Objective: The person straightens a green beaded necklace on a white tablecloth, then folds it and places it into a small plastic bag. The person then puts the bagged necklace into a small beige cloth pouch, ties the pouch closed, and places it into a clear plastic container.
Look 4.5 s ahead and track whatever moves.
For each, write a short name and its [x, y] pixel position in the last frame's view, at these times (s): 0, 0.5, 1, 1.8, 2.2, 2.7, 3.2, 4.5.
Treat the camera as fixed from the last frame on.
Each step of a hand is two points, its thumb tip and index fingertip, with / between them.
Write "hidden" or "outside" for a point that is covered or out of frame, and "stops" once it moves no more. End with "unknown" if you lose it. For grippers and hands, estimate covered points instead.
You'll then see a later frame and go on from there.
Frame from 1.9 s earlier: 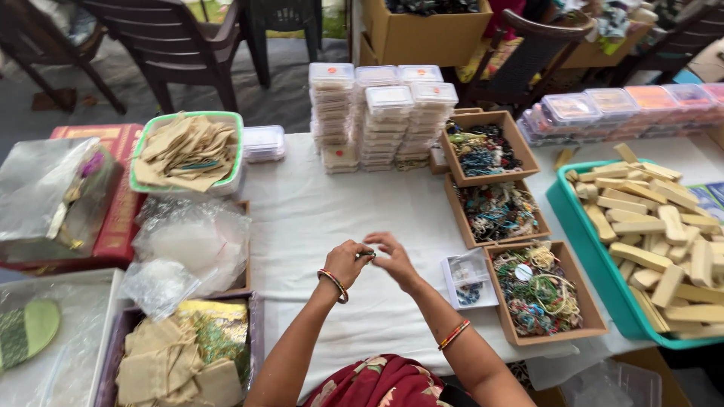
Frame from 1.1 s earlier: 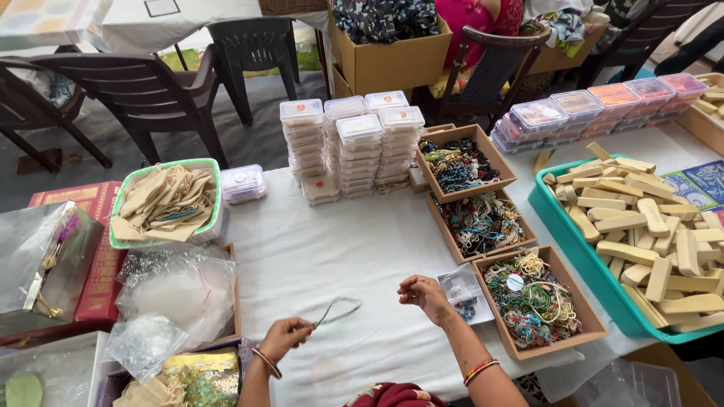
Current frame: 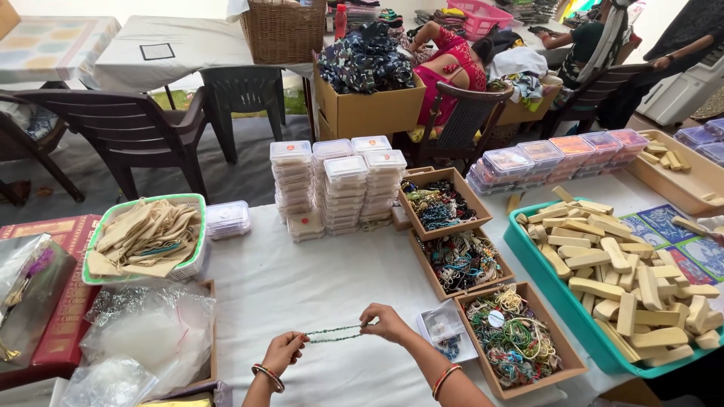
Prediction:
left hand: [303, 333]/[308, 341] [299, 339]/[304, 343] [294, 340]/[298, 336] [298, 337]/[299, 334] [297, 339]/[300, 336] [297, 338]/[295, 336] [295, 338]/[294, 335] [290, 334]/[289, 331]
right hand: [360, 329]/[364, 325] [362, 309]/[363, 304] [360, 309]/[349, 299] [342, 322]/[349, 297] [355, 346]/[346, 325] [318, 338]/[322, 310] [368, 321]/[375, 297] [364, 329]/[364, 310]

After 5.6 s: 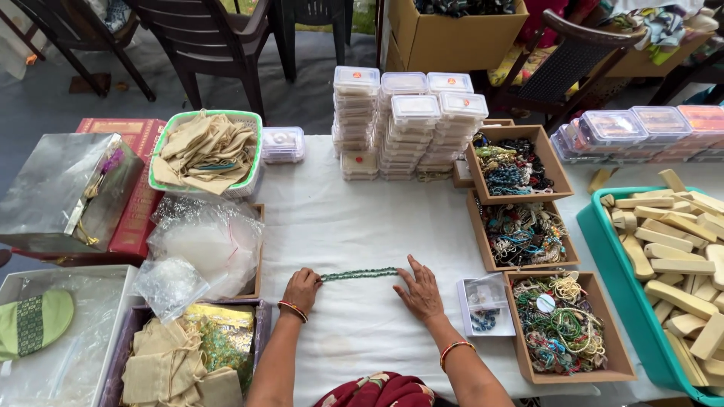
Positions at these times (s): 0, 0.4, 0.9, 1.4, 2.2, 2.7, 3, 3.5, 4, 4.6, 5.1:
green beaded necklace: [359, 274] [356, 275] [359, 273] [359, 271] [357, 275] [365, 275] [359, 272] [362, 272] [361, 273] [364, 281] [390, 269]
left hand: [320, 283]/[317, 279] [321, 286]/[319, 281] [321, 284]/[319, 283] [317, 281]/[322, 263] [324, 287]/[321, 285] [323, 286]/[324, 281] [324, 284]/[321, 284] [321, 283]/[319, 279] [323, 280]/[321, 278] [319, 290]/[312, 290] [366, 273]/[371, 273]
right hand: [393, 286]/[399, 269] [392, 287]/[396, 267] [391, 290]/[395, 268] [391, 286]/[394, 263] [385, 269]/[392, 259] [342, 298]/[345, 274] [392, 280]/[397, 260] [330, 302]/[332, 271] [397, 281]/[404, 261] [411, 272]/[408, 267] [373, 291]/[370, 268]

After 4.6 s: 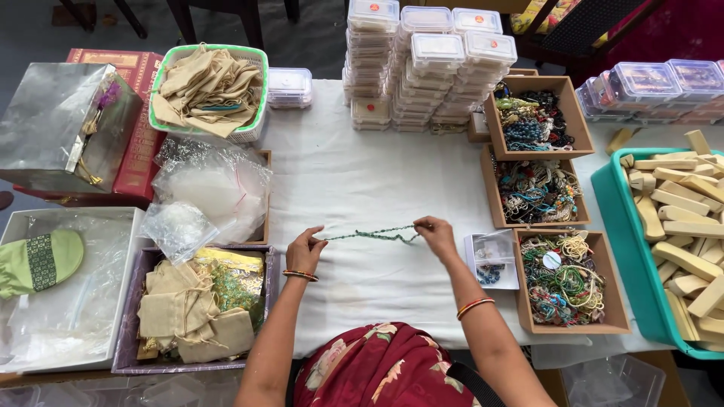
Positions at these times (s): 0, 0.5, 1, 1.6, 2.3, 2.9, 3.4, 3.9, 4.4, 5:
green beaded necklace: [371, 234] [400, 223] [388, 233] [363, 224] [386, 214] [368, 225] [391, 237] [370, 221] [383, 230] [367, 216]
left hand: [326, 241]/[319, 241] [376, 226]/[380, 226] [371, 225]/[372, 221] [363, 207]/[362, 200] [372, 215]/[373, 216] [355, 202]/[359, 200] [375, 217]/[378, 222] [361, 202]/[367, 201] [379, 218]/[382, 228] [363, 206]/[371, 209]
right hand: [419, 227]/[416, 222] [381, 243]/[379, 220] [380, 232]/[384, 223] [365, 250]/[370, 245] [396, 216]/[394, 217] [372, 229]/[366, 224] [385, 225]/[393, 221] [375, 231]/[375, 228] [389, 226]/[394, 221] [365, 240]/[366, 236]

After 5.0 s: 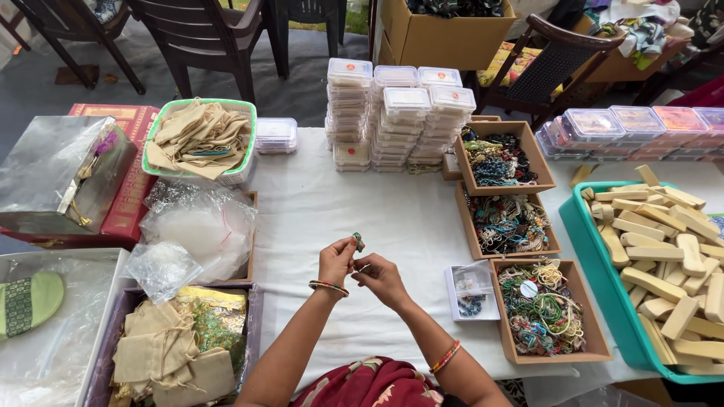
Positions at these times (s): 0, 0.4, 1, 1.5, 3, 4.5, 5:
green beaded necklace: [358, 246] [371, 262] [376, 254] [377, 258] [379, 258] [372, 256] [370, 259]
left hand: [354, 238]/[361, 240] [366, 255]/[374, 261] [371, 254]/[378, 255] [370, 257]/[377, 262] [383, 263]/[384, 269] [368, 251]/[369, 260] [372, 254]/[374, 258]
right hand: [356, 271]/[357, 267] [377, 256]/[381, 254] [386, 263]/[387, 260] [383, 260]/[380, 256] [388, 255]/[377, 249] [379, 259]/[384, 249] [379, 263]/[375, 255]

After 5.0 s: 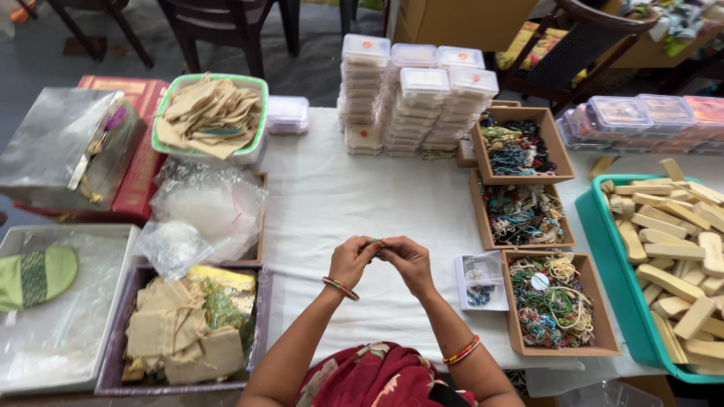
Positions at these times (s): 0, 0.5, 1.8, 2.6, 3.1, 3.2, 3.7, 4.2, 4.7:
green beaded necklace: [376, 246] [361, 252] [400, 264] [384, 265] [374, 267] [375, 267] [374, 264] [376, 268] [382, 266]
small clear plastic bag: hidden hidden hidden hidden [356, 234] [359, 236] [374, 249] [373, 256] [351, 234]
left hand: [377, 242]/[379, 246] [363, 243]/[358, 240] [219, 229]/[219, 212] [343, 243]/[335, 225] [364, 253]/[356, 239] [358, 249]/[350, 237] [363, 252]/[362, 251] [360, 253]/[360, 252] [355, 257]/[364, 249]
right hand: [384, 252]/[381, 243] [376, 250]/[369, 247] [405, 257]/[399, 253] [394, 256]/[386, 252] [382, 258]/[374, 255] [381, 259]/[374, 255] [381, 254]/[373, 255] [380, 256]/[374, 257] [390, 250]/[378, 257]

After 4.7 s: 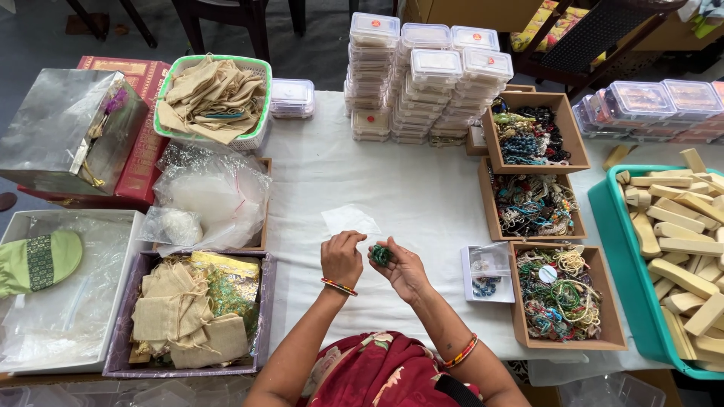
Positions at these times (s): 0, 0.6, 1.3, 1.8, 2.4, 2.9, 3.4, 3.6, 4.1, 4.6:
green beaded necklace: [381, 256] [377, 238] [372, 217] [367, 212] [365, 232] [359, 237] [371, 247] [375, 250] [387, 259] [409, 251]
small clear plastic bag: [351, 223] [360, 226] [370, 230] [363, 223] [363, 230] [358, 236] [348, 236] [363, 250] [385, 265] [408, 249]
small beige cloth pouch: hidden hidden hidden hidden hidden hidden [153, 314] [153, 314] [158, 313] [174, 233]
left hand: [354, 247]/[363, 238] [356, 239]/[366, 221] [339, 262]/[345, 234] [343, 259]/[345, 237] [345, 251]/[343, 248] [347, 232]/[345, 234] [345, 239]/[337, 230] [232, 265]/[227, 250] [181, 321]/[167, 320] [184, 251]/[179, 251]
right hand: [390, 240]/[378, 246] [420, 219]/[389, 224] [387, 243]/[407, 215] [353, 254]/[355, 222] [370, 243]/[371, 235] [366, 235]/[370, 220] [355, 253]/[356, 228] [370, 254]/[366, 241] [381, 260]/[391, 253] [413, 243]/[414, 241]

